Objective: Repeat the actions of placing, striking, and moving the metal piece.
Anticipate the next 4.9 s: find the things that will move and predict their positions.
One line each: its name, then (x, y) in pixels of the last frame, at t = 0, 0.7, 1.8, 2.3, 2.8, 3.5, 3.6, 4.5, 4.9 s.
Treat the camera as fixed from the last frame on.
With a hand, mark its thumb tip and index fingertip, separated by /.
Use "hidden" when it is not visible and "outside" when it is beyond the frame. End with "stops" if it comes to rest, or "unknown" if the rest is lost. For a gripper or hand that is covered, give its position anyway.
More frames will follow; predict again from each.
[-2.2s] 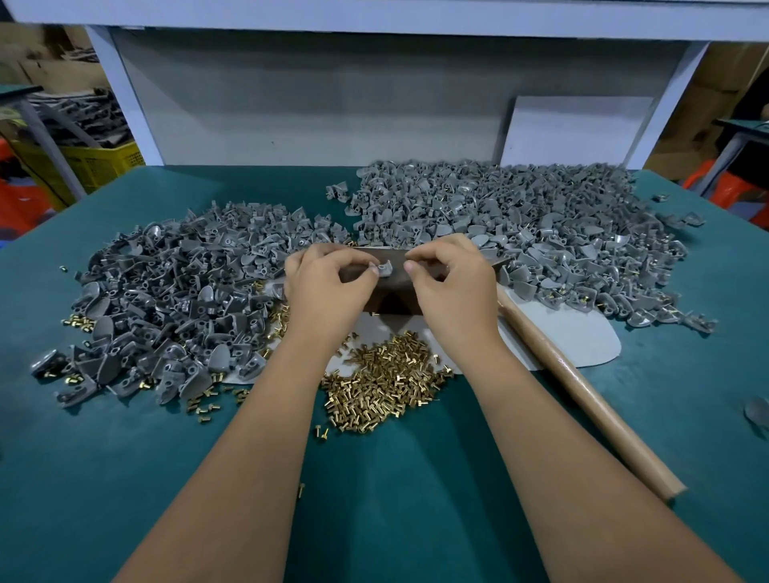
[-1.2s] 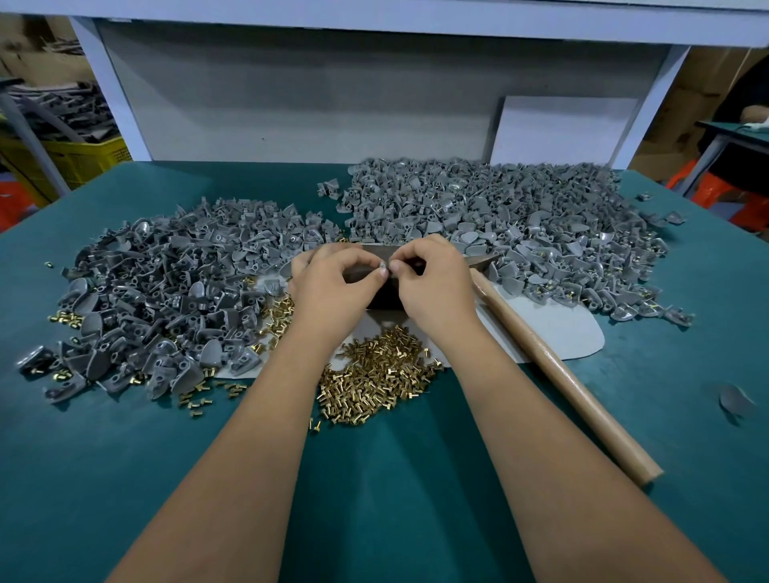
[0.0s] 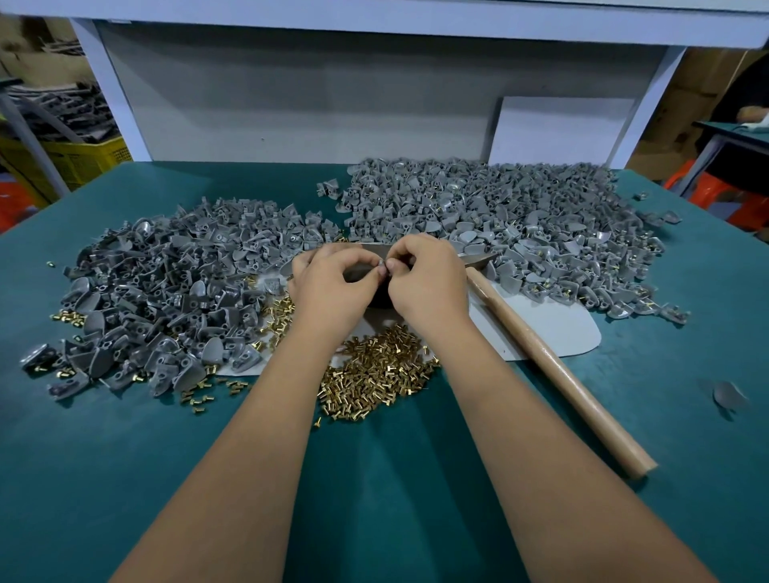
wooden-handled hammer: (542, 356) (542, 356) (542, 356) (542, 356) (542, 346) (531, 301) (533, 318) (529, 318) (524, 307)
right hand: (393, 258)/(387, 264) (392, 259)/(383, 260) (392, 261)/(385, 265) (429, 256)/(426, 237) (485, 279)/(507, 281) (454, 222)/(446, 188) (437, 248)/(422, 214) (426, 252)/(402, 212) (436, 239)/(422, 200)

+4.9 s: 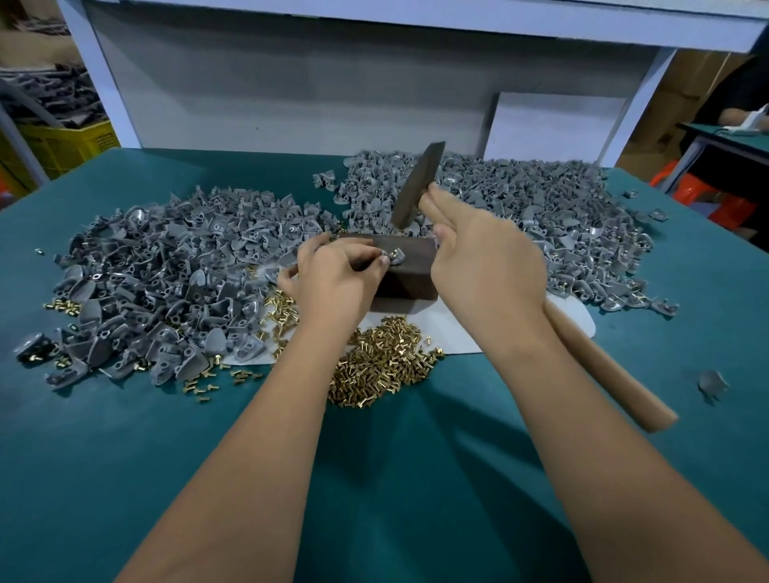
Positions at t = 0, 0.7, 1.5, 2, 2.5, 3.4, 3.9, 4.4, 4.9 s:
wooden-handled hammer: (532, 296) (552, 297) (545, 339) (545, 339) (545, 339) (549, 341) (553, 301) (543, 292) (535, 315)
right hand: (442, 229)/(429, 190) (491, 214)/(480, 198) (396, 246)/(393, 249) (396, 245)/(391, 256) (395, 246)/(393, 255) (483, 276)/(501, 289) (457, 223)/(456, 209) (446, 217)/(433, 179) (438, 241)/(417, 206)

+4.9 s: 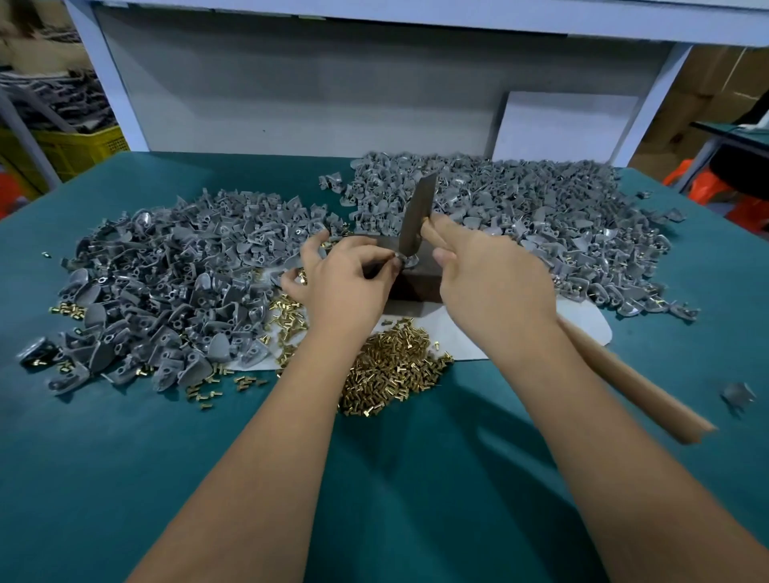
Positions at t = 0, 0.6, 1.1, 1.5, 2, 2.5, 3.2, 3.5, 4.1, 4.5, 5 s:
wooden-handled hammer: (550, 322) (562, 303) (558, 347) (551, 353) stops
left hand: (396, 253)/(395, 254) (396, 251)/(398, 261) (392, 251)/(398, 263) (396, 253)/(398, 256) (395, 257)/(397, 259) (354, 228)/(369, 218) (296, 284)/(311, 251) (310, 274)/(312, 262) (336, 251)/(337, 245) (342, 248)/(343, 243) (344, 245)/(346, 242)
right hand: (446, 244)/(424, 208) (483, 208)/(479, 219) (488, 264)/(499, 275) (405, 250)/(406, 250) (413, 252)/(406, 261) (420, 211)/(418, 225) (339, 307)/(325, 285) (337, 310)/(335, 308) (341, 323)/(349, 319) (325, 326)/(344, 317) (332, 320)/(336, 303)

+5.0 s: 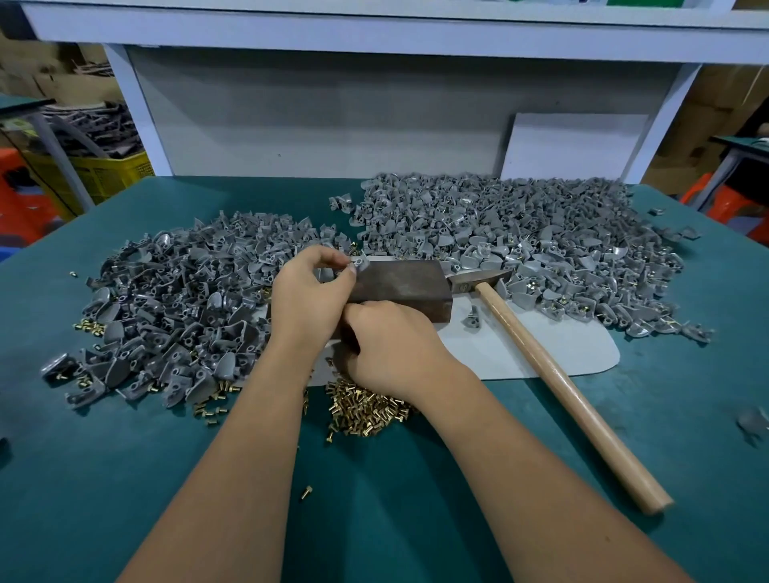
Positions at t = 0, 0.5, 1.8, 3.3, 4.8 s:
small gray metal bracket: (358, 264) (356, 261) (391, 277) stops
left hand: (349, 265)/(350, 263) (347, 263)/(347, 257) (381, 285)/(381, 242) (389, 282)/(383, 250) (388, 284)/(384, 252)
right hand: (335, 339)/(340, 323) (367, 287)/(364, 286) (406, 280)/(393, 255) (397, 275)/(378, 238) (391, 278)/(382, 248)

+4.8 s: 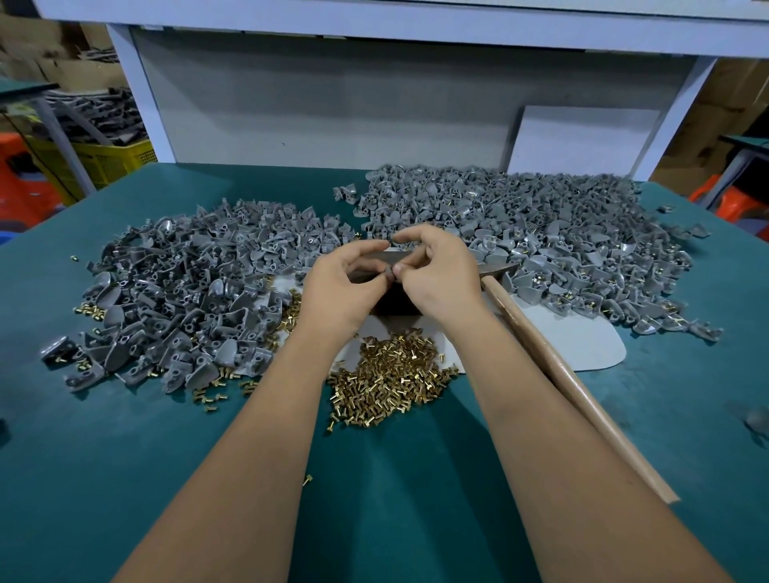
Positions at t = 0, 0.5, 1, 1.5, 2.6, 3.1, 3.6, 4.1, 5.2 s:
wooden-handled hammer: (559, 370) (559, 370) (559, 370) (559, 370) (559, 370) (559, 370) (567, 369) (582, 342) (543, 315)
left hand: (392, 274)/(390, 242) (390, 271)/(379, 239) (391, 273)/(381, 242) (393, 271)/(386, 242) (391, 264)/(377, 237) (393, 272)/(384, 239) (394, 267)/(393, 262) (391, 264)/(394, 266) (392, 261)/(387, 254)
right hand: (396, 268)/(387, 237) (411, 247)/(423, 211) (396, 267)/(416, 207) (394, 270)/(403, 227) (426, 242)/(422, 216) (489, 261)/(485, 248) (495, 287)/(511, 300) (488, 252)/(498, 245) (435, 248)/(408, 210)

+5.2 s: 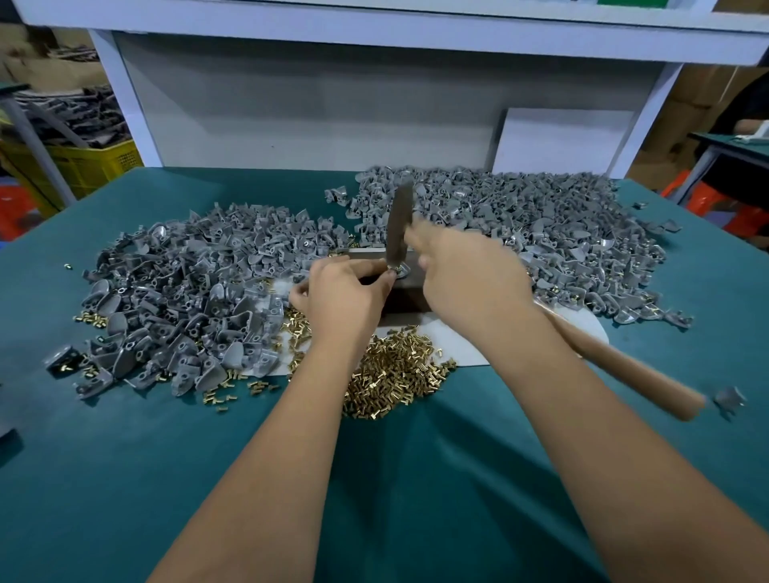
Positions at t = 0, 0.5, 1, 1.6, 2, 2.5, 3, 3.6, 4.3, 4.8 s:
wooden-handled hammer: (535, 310) (532, 311) (532, 305) (555, 342) (555, 359) (568, 295) (534, 293) (534, 297) (558, 349) (554, 359)
right hand: (430, 249)/(404, 214) (436, 250)/(410, 208) (435, 244)/(408, 207) (490, 261)/(493, 254) (494, 301)/(502, 302) (478, 241)/(473, 222) (455, 247)/(424, 180) (465, 241)/(443, 187) (478, 268)/(482, 264) (401, 255)/(403, 262)

